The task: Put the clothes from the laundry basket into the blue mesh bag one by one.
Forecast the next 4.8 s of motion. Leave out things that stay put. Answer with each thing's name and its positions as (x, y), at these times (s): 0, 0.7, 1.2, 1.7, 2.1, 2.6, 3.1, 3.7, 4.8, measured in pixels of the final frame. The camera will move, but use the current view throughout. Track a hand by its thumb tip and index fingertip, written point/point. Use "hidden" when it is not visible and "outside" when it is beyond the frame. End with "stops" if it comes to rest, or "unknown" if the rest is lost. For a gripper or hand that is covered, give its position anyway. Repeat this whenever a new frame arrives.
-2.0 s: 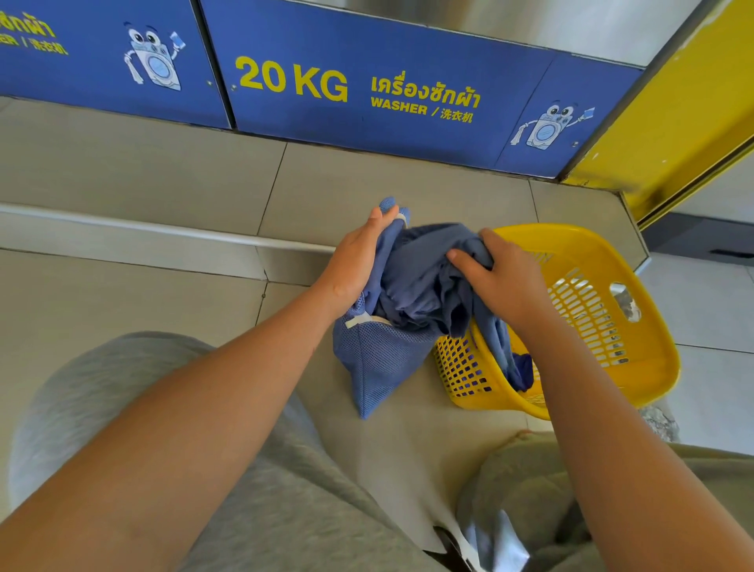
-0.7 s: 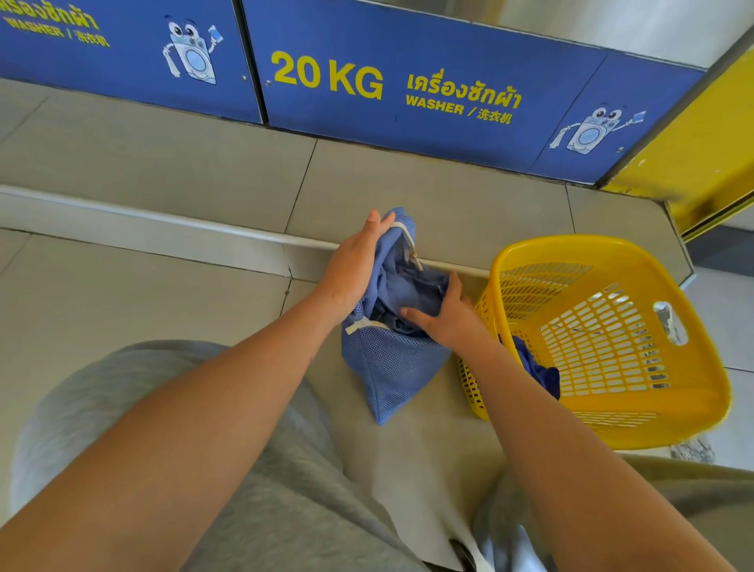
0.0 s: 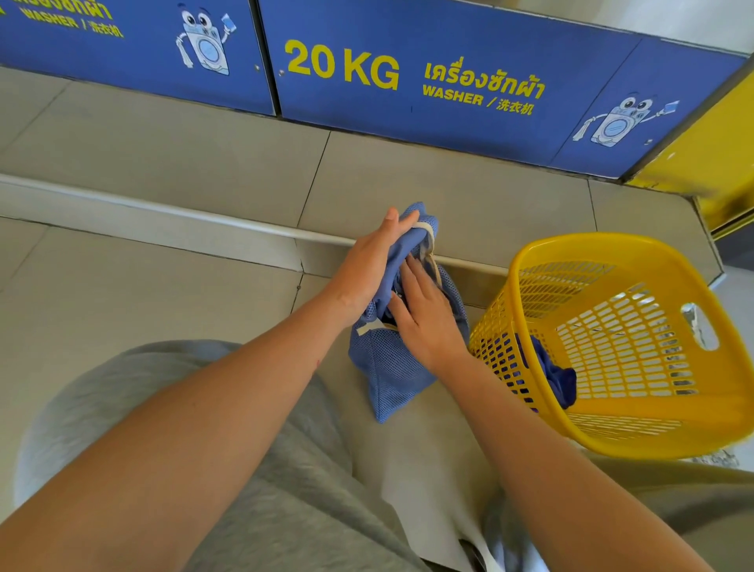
blue mesh laundry bag: (392, 354) (410, 349) (432, 357) (462, 355) (474, 336) (470, 332) (446, 358) (405, 357) (395, 357)
grey-blue garment: (398, 289) (402, 289) (454, 311) stops
bright purple-blue garment: (556, 377) (556, 377) (556, 377) (556, 377) (532, 358) (533, 358) (662, 266) (433, 291) (414, 288)
left hand: (397, 207)/(421, 210) (395, 218)/(420, 218) (446, 207)/(465, 201) (508, 216)/(506, 219) (501, 210)/(502, 210) (485, 209)/(493, 206) (467, 212)/(476, 207) (428, 208)/(433, 216) (407, 248)/(413, 218)
right hand: (390, 289)/(394, 255) (381, 310)/(399, 270) (495, 280)/(510, 245) (530, 348)/(556, 321) (494, 367)/(530, 327) (514, 356)/(517, 340) (590, 250)/(620, 233) (425, 299)/(453, 256) (397, 303)/(426, 261)

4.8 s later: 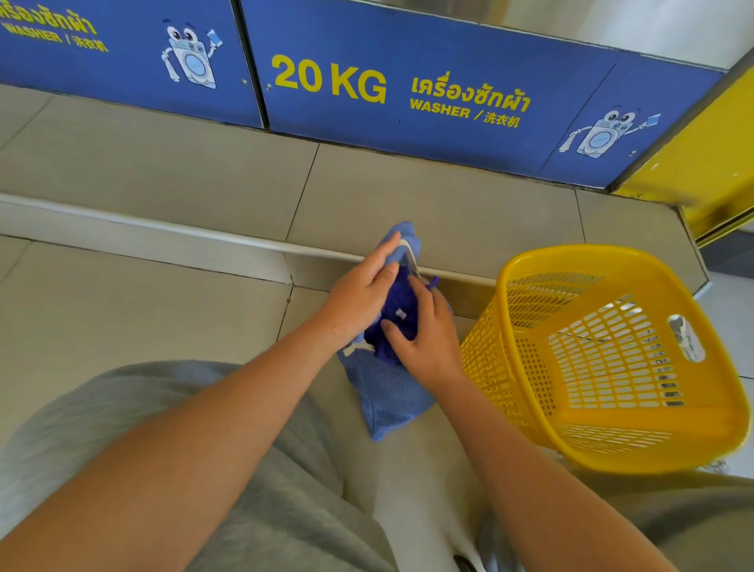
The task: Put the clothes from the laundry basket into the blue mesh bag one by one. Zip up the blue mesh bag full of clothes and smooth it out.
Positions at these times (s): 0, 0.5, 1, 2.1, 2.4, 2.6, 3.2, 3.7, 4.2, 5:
blue mesh laundry bag: (384, 375) (379, 388) (389, 386) (373, 388) (378, 394) (376, 393) (375, 397) (371, 399) (371, 403) (363, 394)
bright purple-blue garment: (398, 313) (412, 321) (407, 316) (339, 348) stops
left hand: (394, 265)/(400, 234) (405, 273)/(412, 239) (404, 281)/(424, 249) (338, 289)/(379, 250) (325, 282)/(359, 244) (329, 292)/(364, 248) (323, 297)/(341, 265) (379, 341)/(364, 321) (378, 333)/(373, 338) (368, 320)/(368, 316)
right hand: (386, 319)/(414, 276) (385, 327)/(422, 308) (370, 338)/(405, 299) (426, 307)/(434, 293) (436, 312)/(429, 321) (424, 307)/(421, 302) (405, 299)/(413, 308) (380, 331)/(379, 340) (392, 337)/(379, 343) (377, 325)/(381, 335)

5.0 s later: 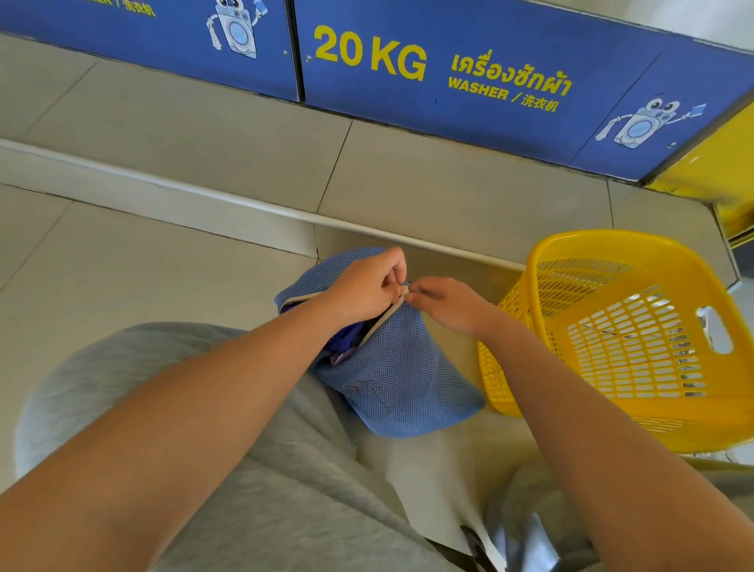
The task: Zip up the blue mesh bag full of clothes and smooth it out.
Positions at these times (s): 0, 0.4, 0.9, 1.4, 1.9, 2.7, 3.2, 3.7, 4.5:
blue mesh laundry bag: (389, 360) (405, 351) (407, 350) (415, 339) (409, 344) (361, 318) (370, 312) (386, 310) (473, 148)
left hand: (398, 289)/(400, 284) (376, 297)/(381, 296) (399, 289)/(403, 287) (350, 296)/(361, 292) (350, 302)/(356, 296) (336, 280)/(310, 244) (348, 273)/(317, 249) (342, 276)/(315, 232) (439, 123)/(410, 80)
right hand: (406, 295)/(409, 306) (449, 283)/(449, 292) (434, 303)/(419, 277) (476, 282)/(468, 275) (428, 282)/(422, 278) (380, 332)/(445, 322) (413, 305)/(452, 297) (429, 305)/(468, 269) (511, 144)/(556, 113)

